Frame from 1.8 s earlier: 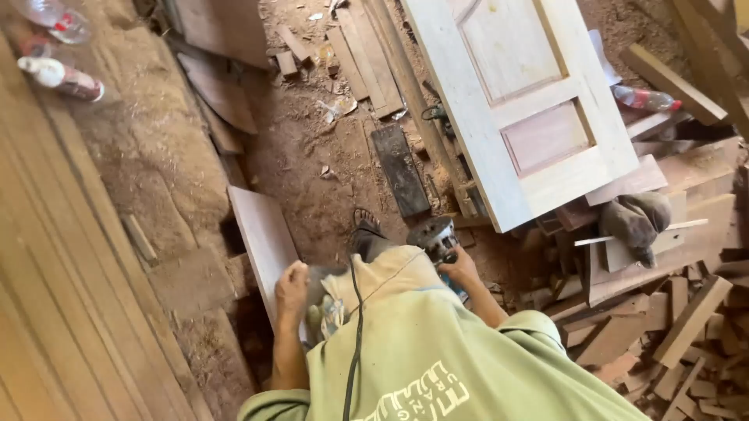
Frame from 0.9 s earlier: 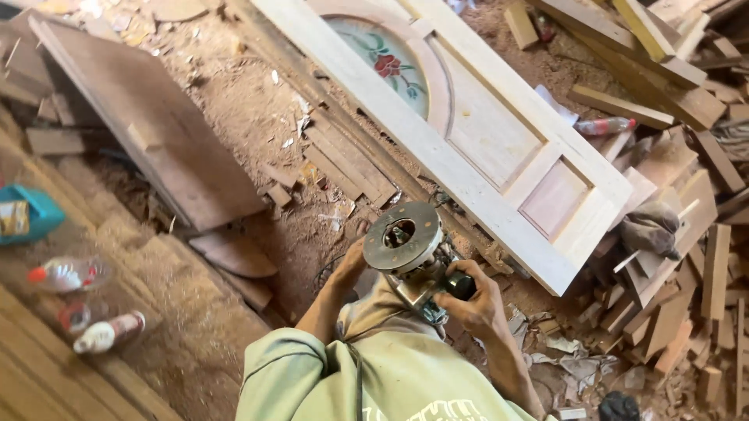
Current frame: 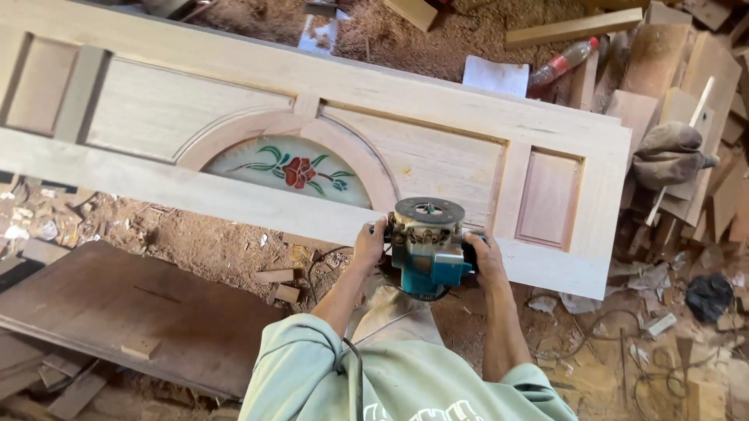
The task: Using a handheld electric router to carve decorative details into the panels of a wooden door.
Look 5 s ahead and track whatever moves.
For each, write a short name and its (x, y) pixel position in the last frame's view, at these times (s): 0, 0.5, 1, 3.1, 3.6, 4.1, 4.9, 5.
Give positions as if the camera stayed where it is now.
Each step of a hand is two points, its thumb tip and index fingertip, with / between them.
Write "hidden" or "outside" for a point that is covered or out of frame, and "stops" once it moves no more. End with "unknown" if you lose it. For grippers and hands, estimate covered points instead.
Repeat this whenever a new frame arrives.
teal electric router: (428, 248) (430, 228) (427, 223) (452, 238) stops
black power cord with plug: (355, 363) (341, 343) (280, 360) outside outside outside (655, 340) (622, 355)
left hand: (384, 218)/(378, 234) (391, 193)/(384, 205) (372, 232)/(366, 224) outside outside (694, 351)/(669, 342) (633, 341)/(608, 339) (634, 356)/(613, 355)
right hand: (463, 234)/(467, 233) (463, 209)/(466, 214) (472, 206)/(475, 213) outside outside outside (661, 346)/(654, 344) (630, 335)/(624, 332)

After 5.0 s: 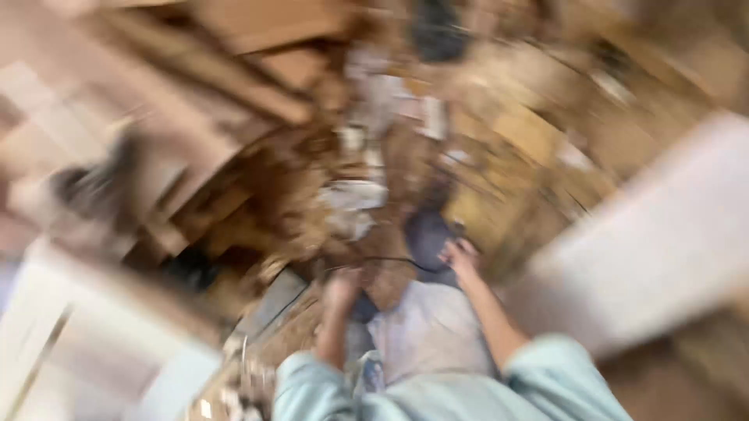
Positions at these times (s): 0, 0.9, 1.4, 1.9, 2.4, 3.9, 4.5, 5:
teal electric router: (172, 190) (172, 190) (172, 190) (172, 190) (199, 192) (181, 196) (183, 193) (199, 187)
black power cord with plug: (392, 258) (355, 207) (355, 207) (355, 207) hidden hidden hidden hidden
left hand: (362, 256)/(356, 258) (264, 273)/(272, 271) (282, 343)/(292, 345) (165, 270)/(174, 270) (176, 181)/(186, 187) (158, 182)/(169, 188) (161, 180)/(171, 185) (174, 187)/(179, 187)
right hand: (453, 236)/(455, 235) (475, 229)/(473, 231) (251, 199)/(261, 191) (196, 182)/(214, 183) (206, 170)/(220, 176) (180, 188)/(190, 189) (179, 184)/(190, 187) (198, 171)/(216, 173)

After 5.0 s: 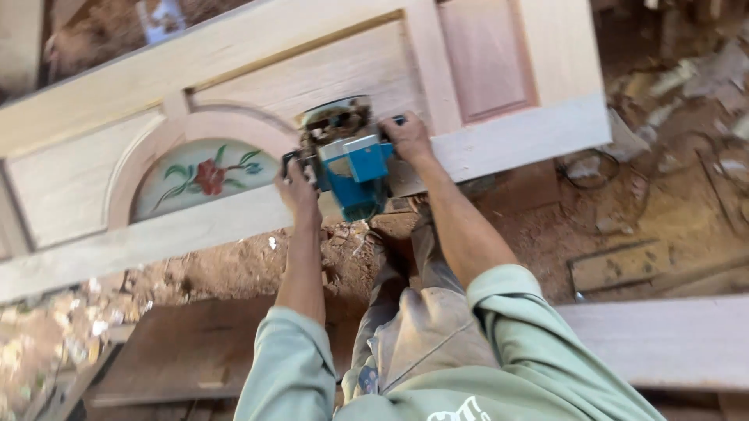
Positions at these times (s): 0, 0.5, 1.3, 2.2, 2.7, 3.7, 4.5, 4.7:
teal electric router: (346, 158) (361, 165) stops
black power cord with plug: hidden (403, 241) (656, 292) outside outside outside outside outside
white power strip: outside outside outside outside outside hidden (721, 174) (732, 177)
left hand: (296, 166)/(292, 170) (392, 216)/(375, 207) unknown
right hand: (381, 118)/(394, 123) (419, 248)/(424, 246) outside outside outside outside outside outside

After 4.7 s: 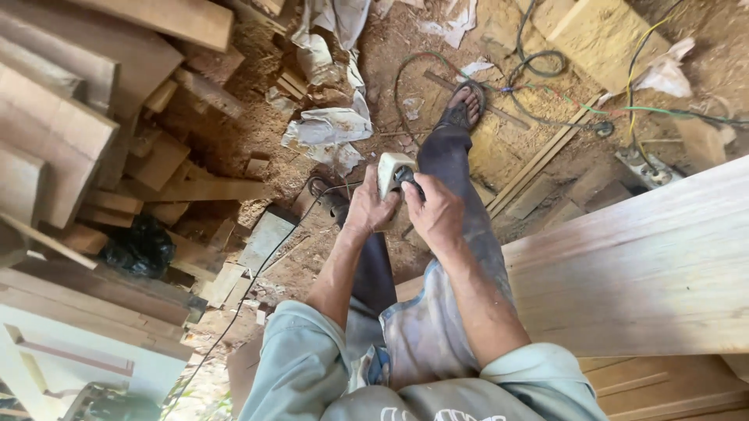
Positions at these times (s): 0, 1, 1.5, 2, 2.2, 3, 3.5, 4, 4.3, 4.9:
teal electric router: (111, 406) (111, 406) (111, 406) (111, 406) (111, 406) (121, 405) (125, 410) outside outside outside
black power cord with plug: (322, 195) (179, 405) (225, 402) (313, 204) (313, 204) (313, 204) hidden hidden hidden outside
white power strip: (396, 175) (350, 223) (352, 196) (371, 155) (371, 155) (371, 155) hidden hidden hidden hidden
left hand: (396, 192)/(384, 174) (262, 408)/(259, 367) outside (285, 419)/(294, 408) outside/(300, 414) outside outside outside outside outside
right hand: (405, 183)/(413, 176) (264, 393)/(282, 374) (280, 390)/(281, 365) (332, 359)/(349, 343) (269, 397)/(275, 374) outside/(110, 420) (86, 416)/(102, 402) outside/(111, 416) outside/(141, 419) outside

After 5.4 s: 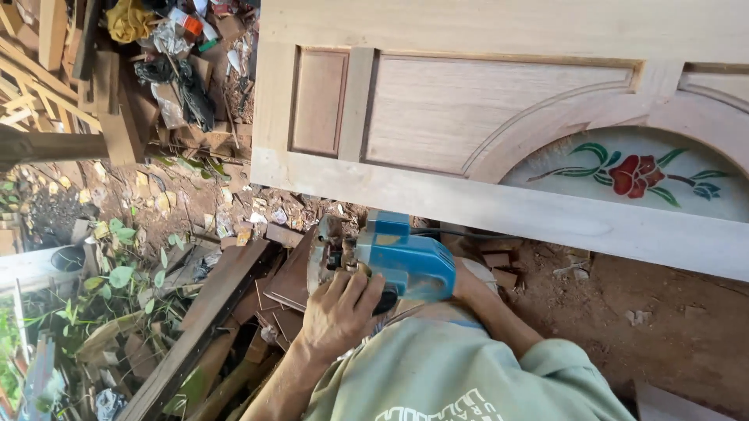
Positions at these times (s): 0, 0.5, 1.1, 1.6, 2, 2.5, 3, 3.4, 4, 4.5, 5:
teal electric router: (384, 264) (387, 256) (263, 211) (264, 217) (258, 199) (273, 140) (267, 122) (270, 121) (279, 101) (283, 80) (279, 57)
black power cord with plug: (468, 235) (507, 248) (341, 269) (325, 236) (315, 192) (327, 156) (315, 141) (312, 133) (318, 113) (319, 79) (313, 50)
left hand: (390, 292)/(379, 276) (354, 301)/(327, 265) (194, 172)/(205, 173) (203, 180)/(207, 185) (213, 187)/(217, 196) (227, 124)/(231, 135) (228, 109)/(229, 119) (222, 103)/(222, 110) (233, 90)/(235, 97) (235, 70)/(240, 79) (223, 47)/(231, 55)
right hand: (412, 273)/(407, 272) (434, 213)/(420, 208) (283, 226)/(296, 201) (291, 222)/(289, 205) (269, 180)/(261, 166) (282, 125)/(288, 112) (267, 100)/(273, 93) (289, 101)/(288, 91) (295, 78)/(293, 66) (298, 56)/(301, 46) (299, 38)/(299, 26)

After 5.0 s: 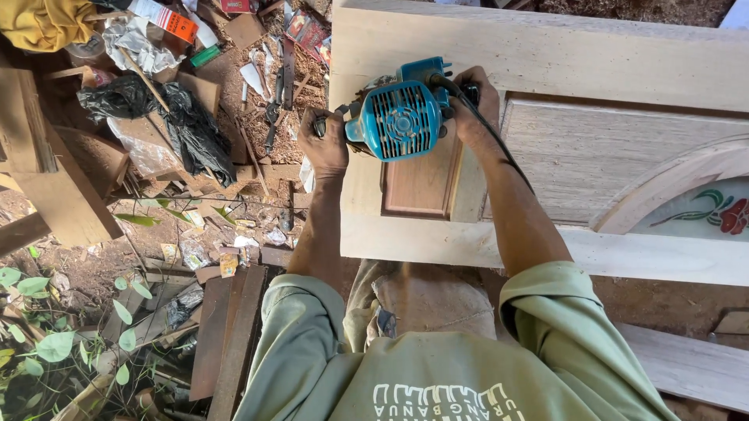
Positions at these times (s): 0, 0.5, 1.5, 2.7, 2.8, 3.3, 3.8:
teal electric router: (398, 115) (399, 92) (395, 73) (486, 79) (497, 79) (503, 81) (500, 104)
black power cord with plug: (491, 129) (509, 135) (519, 134) (586, 92) (593, 93) (603, 96) (593, 128)
left hand: (332, 114)/(336, 119) (332, 91)/(336, 94) (335, 70)/(337, 78) (415, 79)/(404, 86) (425, 79)/(422, 93) (435, 82)/(424, 94) (431, 99)/(419, 104)
right hand: (451, 100)/(455, 86) (453, 80)/(460, 66) (457, 56)/(465, 44) (540, 57)/(547, 49) (548, 57)/(554, 51) (547, 66)/(561, 44) (536, 98)/(557, 73)

